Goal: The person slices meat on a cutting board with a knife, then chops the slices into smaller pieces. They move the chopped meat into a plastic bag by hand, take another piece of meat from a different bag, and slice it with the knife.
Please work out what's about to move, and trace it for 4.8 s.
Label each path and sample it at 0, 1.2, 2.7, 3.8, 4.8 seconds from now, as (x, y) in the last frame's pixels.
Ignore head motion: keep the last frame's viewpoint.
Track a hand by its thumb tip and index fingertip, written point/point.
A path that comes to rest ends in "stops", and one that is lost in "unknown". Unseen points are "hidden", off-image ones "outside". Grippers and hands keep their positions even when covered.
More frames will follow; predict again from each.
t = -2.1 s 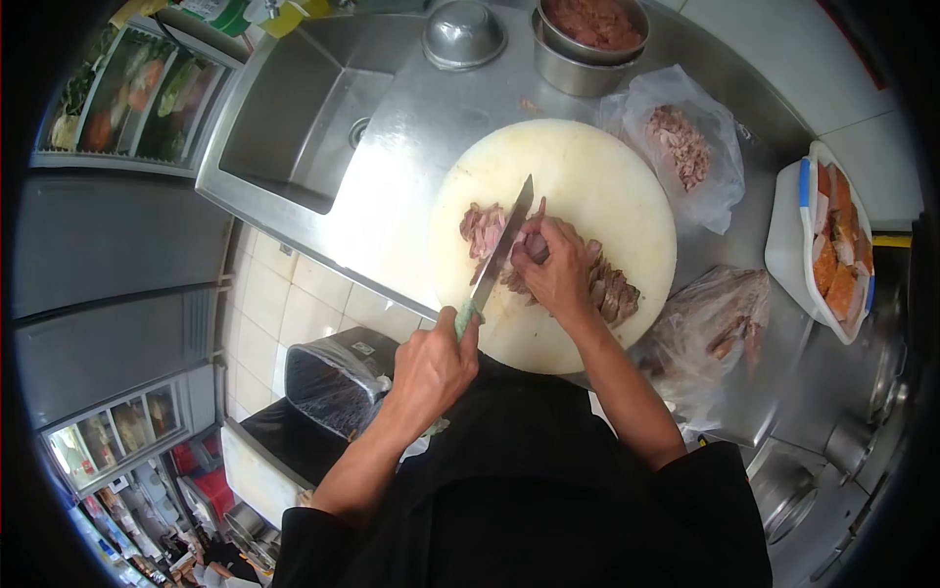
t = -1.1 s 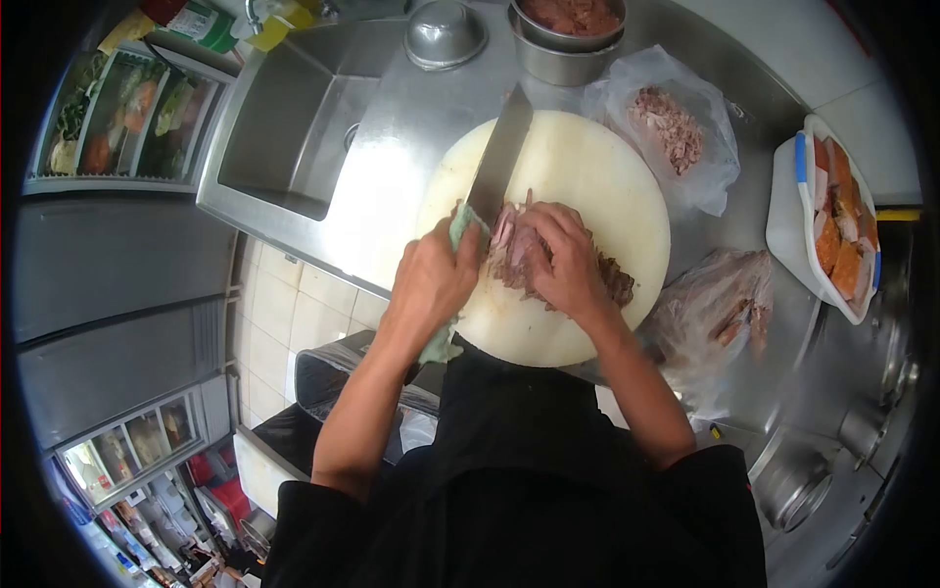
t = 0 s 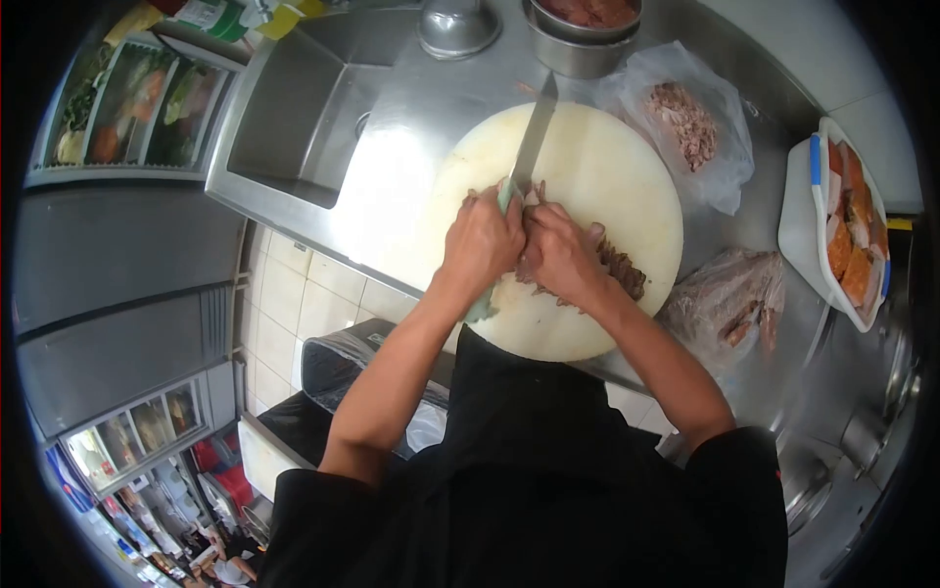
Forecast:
cleaver with green cloth-wrapped handle: (530, 144) (518, 198) (512, 238) (524, 222) (532, 219)
left hand: (515, 193)/(500, 203) (505, 266)/(487, 271) (501, 295)/(483, 299) (500, 292)/(484, 291) (509, 289)/(493, 293)
right hand: (532, 240)/(520, 224) (547, 242)/(537, 228) (544, 235)/(539, 225) (541, 237)/(540, 226) (545, 237)/(544, 232)

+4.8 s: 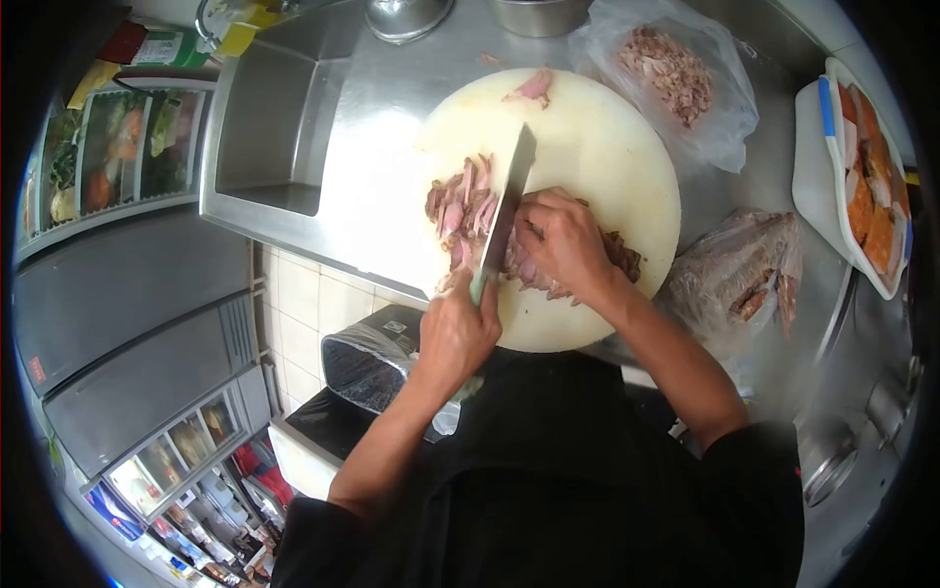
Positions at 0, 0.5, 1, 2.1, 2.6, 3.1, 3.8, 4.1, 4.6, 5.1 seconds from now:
cleaver with green cloth-wrapped handle: (505, 204) (449, 133) (433, 339) (394, 339) (412, 343) (436, 302) (497, 246) (504, 230) (507, 219) (525, 115)
pile of sliced cooked meat: (523, 247) (527, 248) (515, 236) (519, 231) (537, 229) (529, 231) (528, 238) stops
left hand: (487, 284)/(473, 288) (441, 218)/(442, 223) (401, 400)/(397, 400) (382, 398)/(379, 404) (401, 404)/(397, 407) (419, 375)/(415, 382) (470, 329)/(456, 337) (487, 303)/(468, 303) (487, 297)/(468, 302) (509, 183)/(492, 187)
right hand: (522, 222)/(521, 217) (523, 213)/(526, 199) (534, 161)/(514, 154) (476, 237)/(458, 231) (545, 106)/(524, 100) (517, 229)/(510, 209) (527, 234)/(528, 219) (525, 238)/(523, 216) (529, 236)/(533, 225) (535, 242)/(527, 226)

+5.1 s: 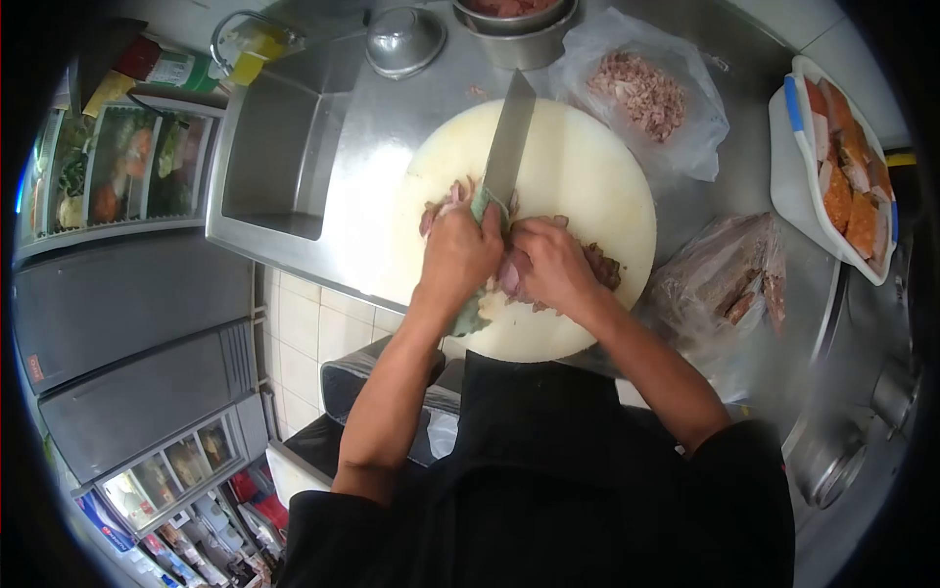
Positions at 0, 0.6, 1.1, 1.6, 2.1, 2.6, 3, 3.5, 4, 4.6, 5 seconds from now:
cleaver with green cloth-wrapped handle: (507, 141) (509, 154) (501, 215) (498, 253) (500, 257) (507, 189) (510, 171) (507, 268) (510, 179) (512, 261) (517, 214)
left hand: (494, 203)/(479, 207) (493, 222)/(482, 232) (494, 280)/(484, 285) (490, 321)/(476, 327) (486, 329)/(471, 343) (497, 260)/(479, 282) (508, 238)/(497, 248) (498, 343)/(483, 352) (493, 237)/(481, 251) (501, 328)/(482, 332) (501, 280)/(483, 297)
right hand: (520, 257)/(512, 243) (521, 261)/(516, 244) (522, 261)/(518, 244) (519, 264)/(516, 246) (531, 255)/(525, 245) (526, 262)/(525, 249) (522, 268)/(520, 251) (546, 261)/(536, 250) (540, 254)/(537, 244) (536, 259)/(534, 249) (537, 260)/(537, 253)

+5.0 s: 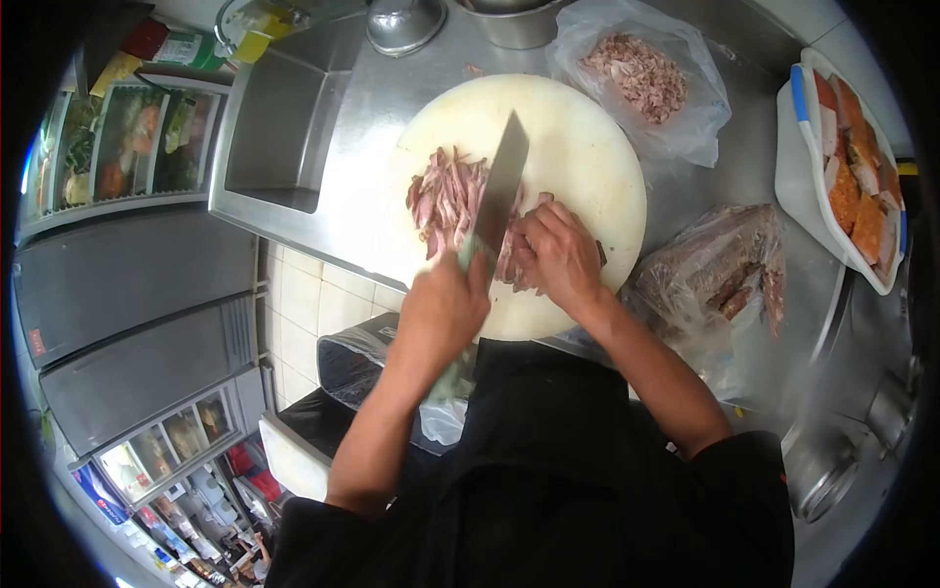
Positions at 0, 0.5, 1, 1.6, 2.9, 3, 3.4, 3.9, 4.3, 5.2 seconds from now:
cleaver with green cloth-wrapped handle: (499, 188) (503, 148) (513, 135) (515, 140) (524, 128) (519, 150) (525, 169) (517, 229) (516, 240) (519, 246)
pile of sliced cooked meat: (511, 235) (514, 234) (522, 240) (522, 239) (530, 235) (529, 237) (493, 217) stops
left hand: (480, 254)/(463, 271) (488, 207)/(471, 226) (507, 196)/(493, 211) (508, 202)/(498, 216) (515, 187)/(500, 206) (506, 218)/(489, 239) (516, 242)/(501, 248) (512, 299)/(498, 307) (505, 300)/(486, 313) (512, 319)/(495, 330)
right hand: (522, 237)/(522, 230) (531, 242)/(522, 227) (527, 257)/(526, 241) (521, 253)/(523, 238) (542, 241)/(540, 231) (545, 243)/(541, 231) (542, 243)/(535, 234) (540, 240)/(536, 229) (542, 237)/(541, 226) (546, 248)/(542, 237)

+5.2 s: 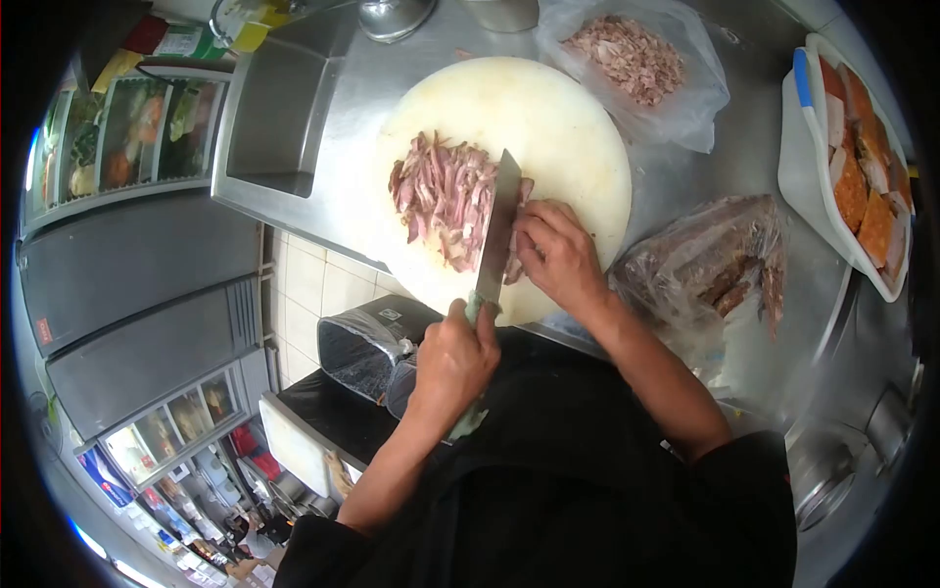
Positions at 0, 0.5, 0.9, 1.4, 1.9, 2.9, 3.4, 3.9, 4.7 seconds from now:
cleaver with green cloth-wrapped handle: (496, 231) (498, 220) (507, 122) (512, 163) (502, 211) (517, 199) (511, 232) (519, 191) (516, 227)
pile of sliced cooked meat: (464, 206) (459, 202) (447, 188) (456, 194) (453, 200) stops
left hand: (486, 305)/(471, 315) (481, 292)/(462, 307) (502, 192)/(489, 210) (509, 238)/(494, 249) (485, 284)/(468, 301) (508, 274)/(493, 283) (496, 310)/(477, 319) (506, 264)/(487, 281) (509, 304)/(497, 315)
right hand: (525, 233)/(521, 222) (526, 232)/(523, 218) (526, 234)/(524, 220) (524, 233)/(522, 218) (532, 234)/(525, 219) (532, 236)/(529, 224) (546, 246)/(543, 230) (550, 243)/(548, 233) (538, 247)/(537, 235)

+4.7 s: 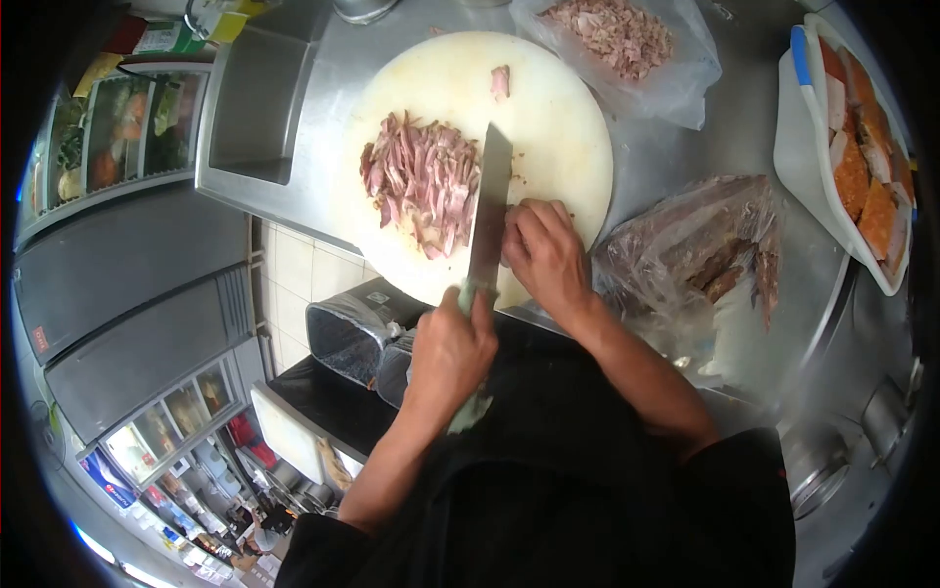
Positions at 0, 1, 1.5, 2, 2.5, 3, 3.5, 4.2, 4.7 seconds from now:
cleaver with green cloth-wrapped handle: (489, 209) (480, 124) (499, 183) (488, 188) (503, 114) (507, 181) (505, 208) (345, 207) (380, 232)
left hand: (481, 290)/(471, 301) (472, 188)/(457, 228) (494, 263)/(485, 274) (474, 263)/(463, 289) (499, 194)/(488, 209) (504, 263)/(488, 271) (500, 285)/(489, 295) (347, 280)/(354, 295) (376, 309)/(382, 316)
right hand: (514, 229)/(512, 217) (534, 220)/(528, 200) (526, 232)/(517, 214) (539, 249)/(526, 238) (542, 247)/(528, 237) (542, 245)/(527, 239) (545, 249)/(528, 242) (524, 102)/(494, 82) (468, 206)/(457, 193)

